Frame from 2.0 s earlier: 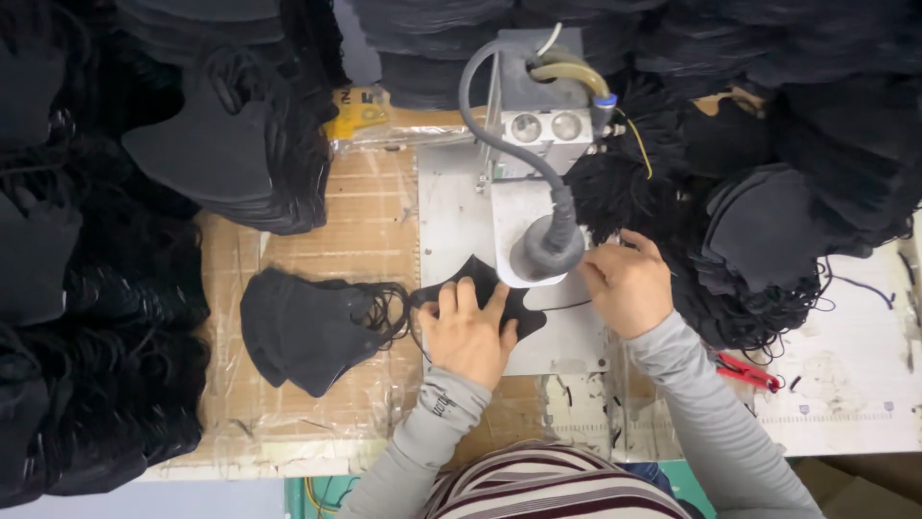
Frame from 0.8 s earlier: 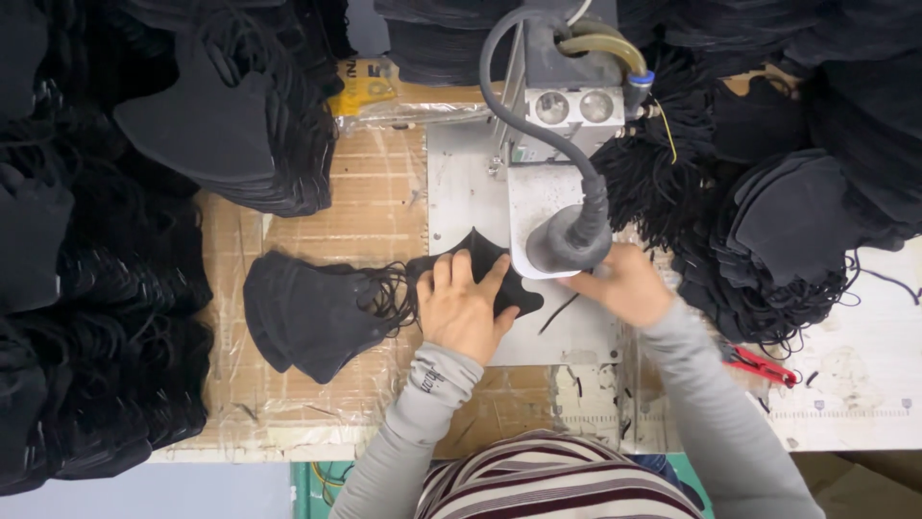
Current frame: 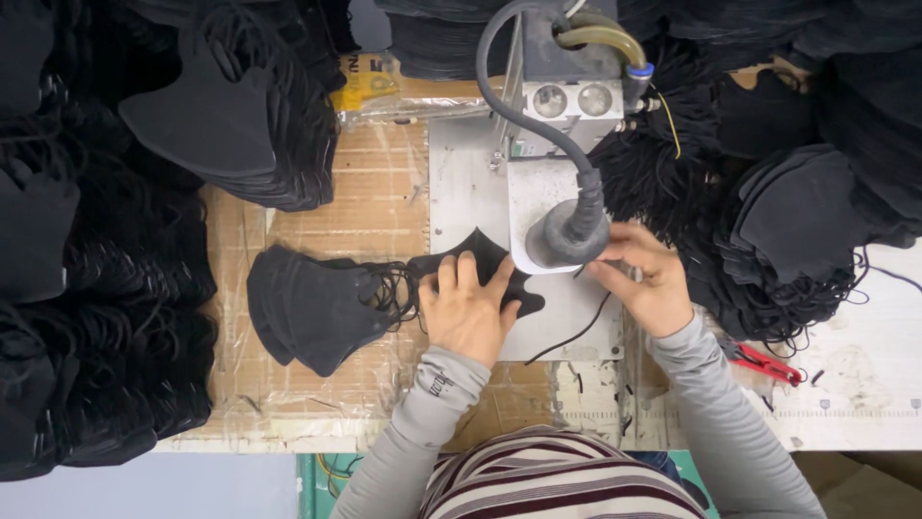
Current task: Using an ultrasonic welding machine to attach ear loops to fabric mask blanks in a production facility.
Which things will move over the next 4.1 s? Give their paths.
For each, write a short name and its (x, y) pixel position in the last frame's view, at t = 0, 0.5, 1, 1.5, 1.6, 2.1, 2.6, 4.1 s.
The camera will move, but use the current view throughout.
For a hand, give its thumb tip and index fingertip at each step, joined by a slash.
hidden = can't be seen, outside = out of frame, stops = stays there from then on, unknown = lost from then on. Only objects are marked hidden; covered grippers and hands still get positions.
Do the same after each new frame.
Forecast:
black fabric mask: (481, 267) (480, 268) (477, 235) (477, 226) (476, 227) (476, 224) (369, 309) (319, 316)
black fabric mask: (804, 215) (804, 215) (804, 215) (804, 215) (804, 215) (804, 215) (804, 215) (528, 308)
black elastic ear loop: (581, 270) hidden hidden hidden hidden hidden (457, 294) hidden
left hand: (516, 304)/(509, 256) (516, 307)/(506, 254) (519, 275)/(504, 220) (519, 269)/(500, 209) (520, 269)/(499, 208) (522, 269)/(498, 207) (363, 322)/(347, 279) (478, 359)/(484, 342)
right hand: (594, 269)/(592, 251) (589, 271)/(586, 258) (555, 275)/(553, 252) (553, 261)/(556, 246) (554, 260)/(556, 245) (554, 260)/(559, 239) (774, 254)/(802, 236) (593, 327)/(593, 313)

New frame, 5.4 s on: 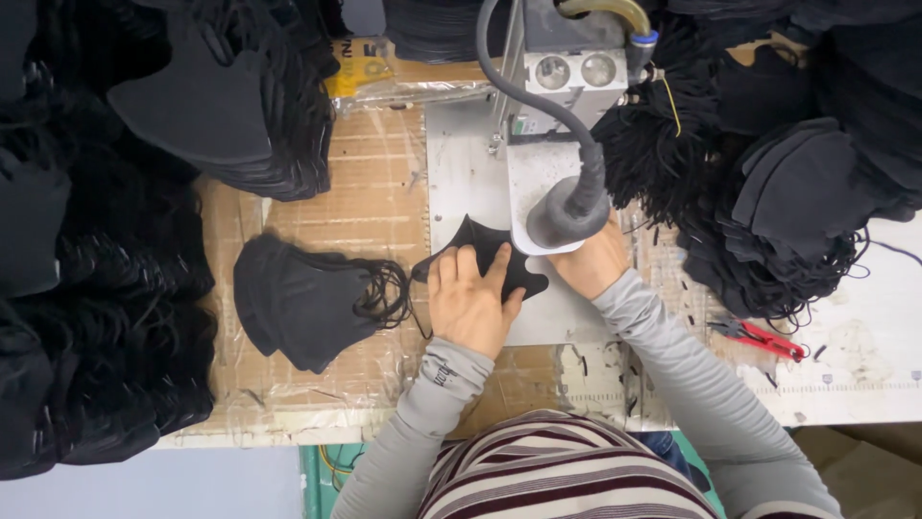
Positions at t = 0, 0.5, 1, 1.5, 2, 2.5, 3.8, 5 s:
black fabric mask: (481, 259) (471, 222) (472, 214) (471, 217) (348, 295) (313, 304) stops
black fabric mask: (810, 189) (810, 189) (810, 189) (810, 189) (810, 189) (831, 202) (482, 267) (479, 234)
left hand: (520, 292)/(505, 245) (512, 258)/(492, 209) (513, 252)/(491, 203) (507, 255)/(487, 207) (343, 322)/(334, 281) (427, 329)/(408, 302) (494, 294)/(492, 260) (517, 276)/(505, 225)
right hand: (545, 242)/(547, 221) (571, 268)/(561, 252) (549, 241)/(553, 219) (594, 242)/(596, 224) unknown

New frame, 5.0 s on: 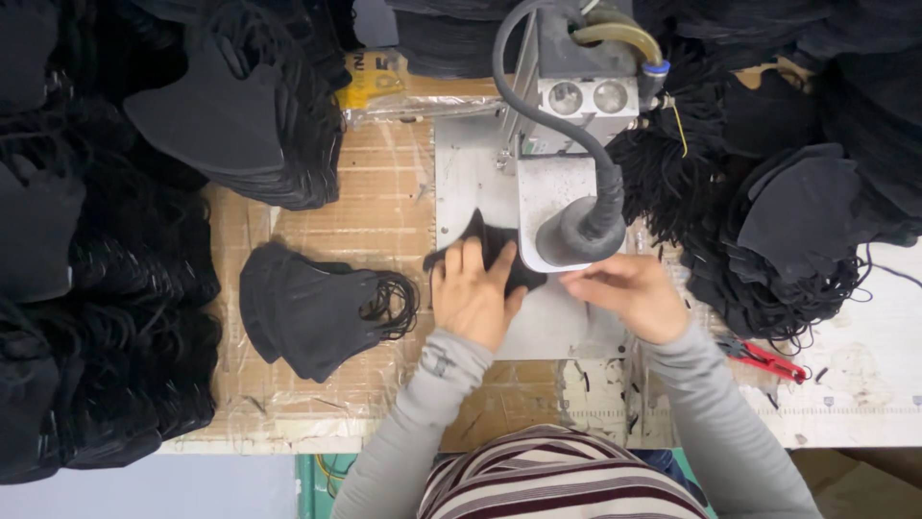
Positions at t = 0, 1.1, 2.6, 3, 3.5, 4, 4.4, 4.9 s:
black fabric mask: (487, 251) (490, 226) (318, 324) stops
black fabric mask: (802, 219) (802, 219) (623, 355) (558, 325) (514, 292) (489, 283) (484, 276) (481, 275)
left hand: (523, 294)/(513, 243) (521, 266)/(511, 216) (570, 399)/(553, 342) (520, 363)/(525, 346) (535, 331)/(523, 297) (525, 314)/(527, 273) (527, 309)/(524, 263) (523, 305)/(519, 258)
right hand: (580, 287)/(571, 273) (556, 259)/(560, 237) (631, 361)/(639, 349) (616, 349)/(624, 342) (630, 157)/(631, 151) (654, 163)/(656, 157) (573, 267)/(569, 250) (551, 253)/(557, 238)

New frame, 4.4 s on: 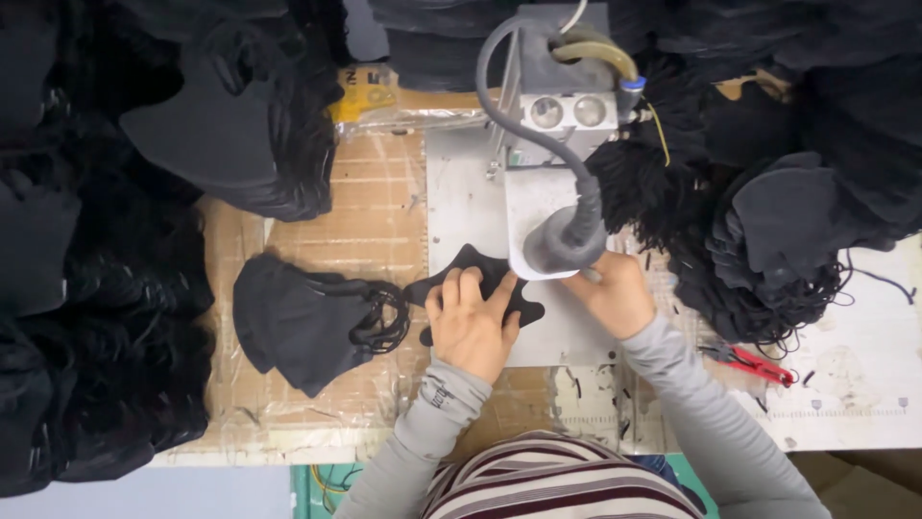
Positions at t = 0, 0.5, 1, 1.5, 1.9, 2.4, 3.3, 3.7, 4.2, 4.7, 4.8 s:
black fabric mask: (474, 285) (471, 284) (466, 259) (467, 246) (465, 241) (485, 298) (314, 333) stops
black fabric mask: (792, 223) (792, 223) (792, 223) (792, 223) (792, 223) (792, 223) (789, 191) (584, 359) (530, 342) (486, 289) (484, 288)
black elastic ear loop: hidden hidden hidden hidden hidden hidden hidden hidden (587, 206) (605, 305) (603, 320)
left hand: (516, 317)/(512, 272) (513, 313)/(507, 268) (508, 294)/(499, 246) (510, 280)/(498, 231) (509, 274)/(497, 226) (496, 310)/(490, 273) (289, 358)/(251, 328) (573, 417)/(563, 389) (512, 381)/(507, 356) (516, 323)/(519, 277) (523, 321)/(518, 275)
right hand: (561, 275)/(557, 259) (540, 261)/(545, 247) (581, 307)/(565, 298) (552, 267)/(554, 245) (553, 264)/(555, 248) (747, 381)/(738, 368) (785, 249)/(792, 246) (593, 410)/(616, 392) (604, 213)/(601, 199) (600, 271)/(590, 260) (575, 280)/(570, 267)

